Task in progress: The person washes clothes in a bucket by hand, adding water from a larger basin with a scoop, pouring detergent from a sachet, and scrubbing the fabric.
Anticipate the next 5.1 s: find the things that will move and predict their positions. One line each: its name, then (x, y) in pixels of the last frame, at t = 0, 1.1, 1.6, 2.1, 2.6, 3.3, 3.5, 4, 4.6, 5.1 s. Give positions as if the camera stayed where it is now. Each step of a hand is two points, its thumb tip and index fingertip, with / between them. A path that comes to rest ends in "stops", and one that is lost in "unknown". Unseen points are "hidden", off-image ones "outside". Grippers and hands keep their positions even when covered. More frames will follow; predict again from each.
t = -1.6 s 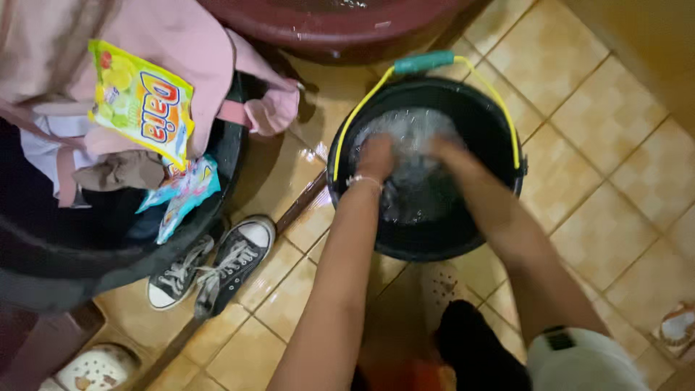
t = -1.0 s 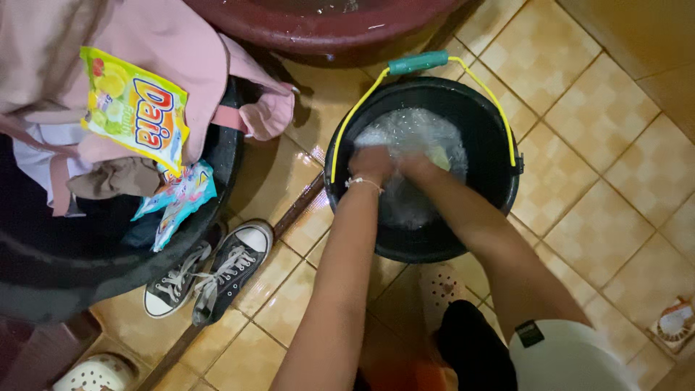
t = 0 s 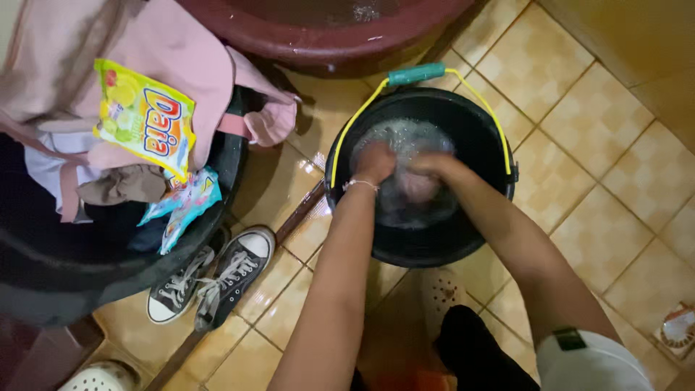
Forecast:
wet pink sock: (417, 185) hidden (395, 189) (401, 188) (407, 186) (402, 172) hidden hidden hidden hidden
white and green patterned sock: hidden (413, 181) (404, 164) (417, 181) (429, 197) (419, 159) (415, 149) (412, 173) (416, 167) (419, 161)
left hand: (389, 156)/(386, 152) (392, 189)/(389, 190) (409, 142)/(411, 137) (387, 192)/(384, 182) (407, 189)/(406, 178) (408, 141)/(413, 134) (404, 186)/(412, 156) (391, 149)/(382, 146) (392, 197)/(379, 182) (411, 133)/(410, 121)
right hand: (400, 177)/(397, 148) (427, 213)/(405, 182) (407, 170)/(398, 146) (407, 193)/(404, 175) (432, 200)/(412, 169) (422, 159)/(416, 122) (428, 195)/(411, 140) (403, 151)/(407, 142) (426, 183)/(422, 167) (410, 152)/(406, 119)

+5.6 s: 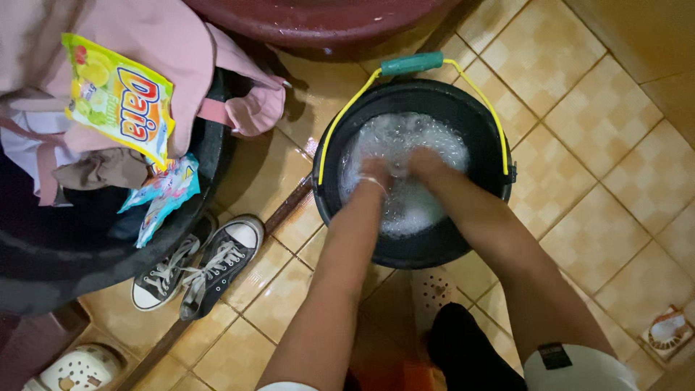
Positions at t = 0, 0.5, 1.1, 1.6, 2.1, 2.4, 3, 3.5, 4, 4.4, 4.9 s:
black bucket with yellow handle: (413, 174) (413, 174) (413, 174) (413, 174) (413, 174) (413, 174) (413, 174) (413, 174) (413, 174) (392, 256) (414, 274)
white and green patterned sock: (413, 164) (408, 166) (419, 155) (414, 160) (409, 166) (413, 164) (420, 159) (427, 155) (394, 164) stops
left hand: (391, 182)/(383, 155) (396, 197)/(395, 180) (408, 145)/(408, 133) (383, 194)/(383, 165) (401, 202)/(400, 197) (405, 139)/(401, 135) (390, 190)/(386, 191) (406, 154)/(408, 141) (367, 238)/(371, 218) (386, 247)/(384, 240) (408, 270)/(405, 252)
right hand: (407, 177)/(406, 161) (421, 209)/(417, 191) (421, 175)/(417, 151) (403, 181)/(406, 174) (415, 206)/(409, 169) (397, 176)/(399, 152) (408, 213)/(400, 171) (423, 170)/(437, 132) (397, 240)/(400, 224) (405, 262)/(415, 247) (408, 265)/(417, 245)

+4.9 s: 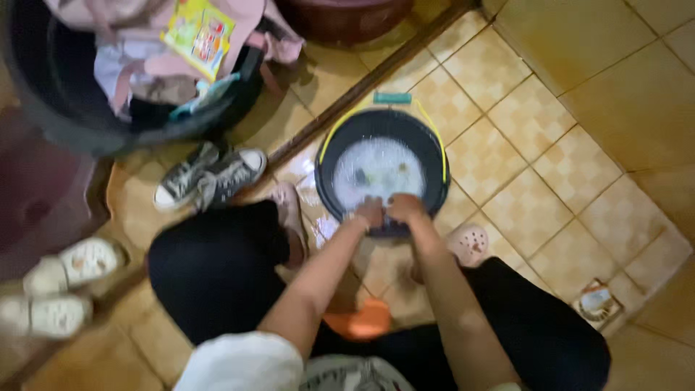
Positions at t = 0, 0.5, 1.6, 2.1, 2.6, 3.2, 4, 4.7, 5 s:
black bucket with yellow handle: (382, 172) (392, 159) stops
wet pink sock: hidden hidden hidden hidden hidden hidden (393, 176) (390, 116) (390, 116)
white and green patterned sock: (384, 174) hidden hidden hidden (380, 214) (387, 228) hidden hidden hidden
left hand: (382, 222)/(382, 212) (373, 209)/(370, 208) (384, 194)/(376, 188) (363, 231)/(373, 208) (364, 233)/(379, 209) (389, 203)/(393, 185) (379, 189)/(380, 169) (364, 177)/(360, 156) (370, 143)/(370, 126)
right hand: (383, 216)/(392, 205) (378, 217)/(385, 185) (387, 199)/(397, 175) (373, 214)/(379, 195) (382, 224)/(386, 197) (387, 204)/(403, 177) (388, 211)/(395, 196) (403, 175)/(411, 170) (407, 146)/(412, 140)

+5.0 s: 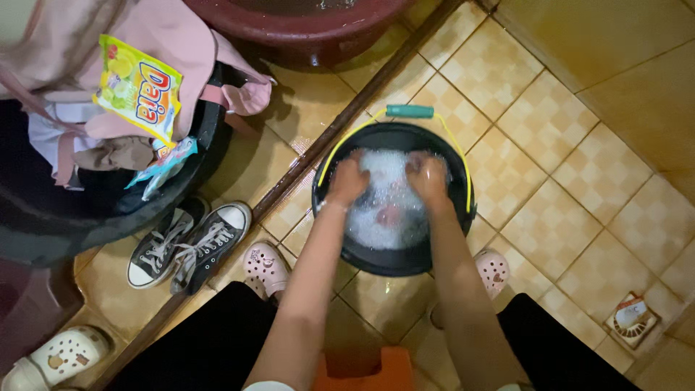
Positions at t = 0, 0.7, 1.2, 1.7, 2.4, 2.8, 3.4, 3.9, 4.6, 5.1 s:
wet cream sock: hidden hidden hidden hidden hidden hidden hidden hidden (382, 169) (386, 186)
wet pink sock: (389, 215) (392, 231) hidden hidden hidden hidden hidden hidden hidden hidden
white and green patterned sock: hidden hidden hidden (397, 197) (388, 172) (388, 171) (388, 170) hidden hidden hidden
left hand: (365, 172)/(361, 150) (387, 185)/(377, 164) (373, 221)/(375, 211) (394, 196)/(384, 168) (389, 184)/(371, 146) (370, 215)/(369, 183) (389, 189)/(375, 155) (374, 211)/(371, 203) (375, 169)/(374, 181) (376, 191)/(376, 184)
right hand: (408, 166)/(412, 156) (394, 184)/(403, 161) (385, 207)/(388, 193) (400, 189)/(412, 173) (410, 179)/(425, 165) (398, 219)/(396, 199) (391, 193)/(417, 168) (390, 198)/(396, 198) (401, 186)/(401, 177) (403, 203)/(415, 183)

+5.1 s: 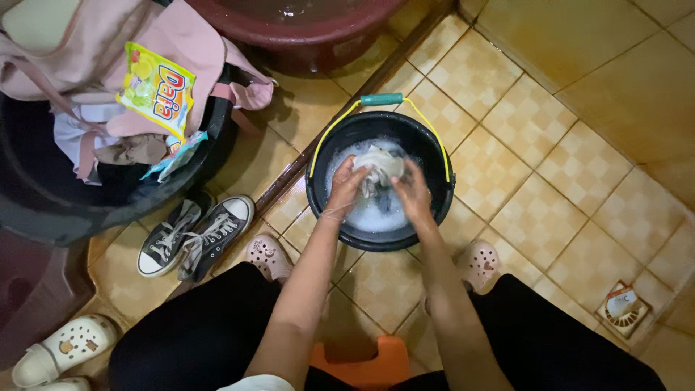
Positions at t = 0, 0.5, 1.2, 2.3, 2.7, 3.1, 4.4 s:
wet cream sock: (379, 165) (400, 176) (400, 180) (381, 199) (384, 195) (388, 169) (388, 158)
left hand: (370, 167)/(369, 163) (375, 174)/(370, 167) (387, 183)/(384, 175) (366, 196)/(367, 187) (377, 203)/(373, 194) (385, 176)/(390, 175) (365, 161)/(373, 163)
right hand: (395, 180)/(405, 164) (432, 167)/(430, 159) (417, 166)/(414, 157) (389, 207)/(392, 186) (388, 183)/(390, 180) (416, 159)/(410, 158) (426, 151)/(421, 150)

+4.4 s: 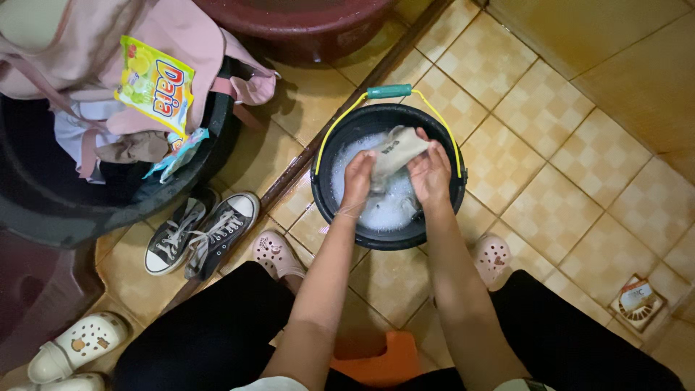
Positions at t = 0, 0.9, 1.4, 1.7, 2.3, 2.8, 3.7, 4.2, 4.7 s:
wet grey sock: hidden (403, 162) (406, 168) (383, 171) (396, 175) (430, 164) (392, 174) hidden hidden
wet pink sock: hidden hidden hidden hidden hidden (413, 161) (357, 168) hidden hidden
white and green patterned sock: hidden hidden hidden hidden hidden hidden hidden (385, 179) (396, 159)
left hand: (372, 154)/(380, 155) (395, 184)/(384, 155) (385, 183)/(386, 168) (366, 173)/(366, 165) (387, 191)/(383, 164) (389, 169)/(392, 170) (372, 212)/(368, 192) (366, 157)/(364, 140) (364, 151)/(368, 144)
right hand: (435, 143)/(430, 142) (428, 158)/(416, 154) (447, 155)/(435, 139) (389, 184)/(394, 163) (405, 164)/(398, 165) (465, 157)/(446, 131) (393, 213)/(399, 197) (397, 165)/(389, 160) (425, 144)/(404, 141)

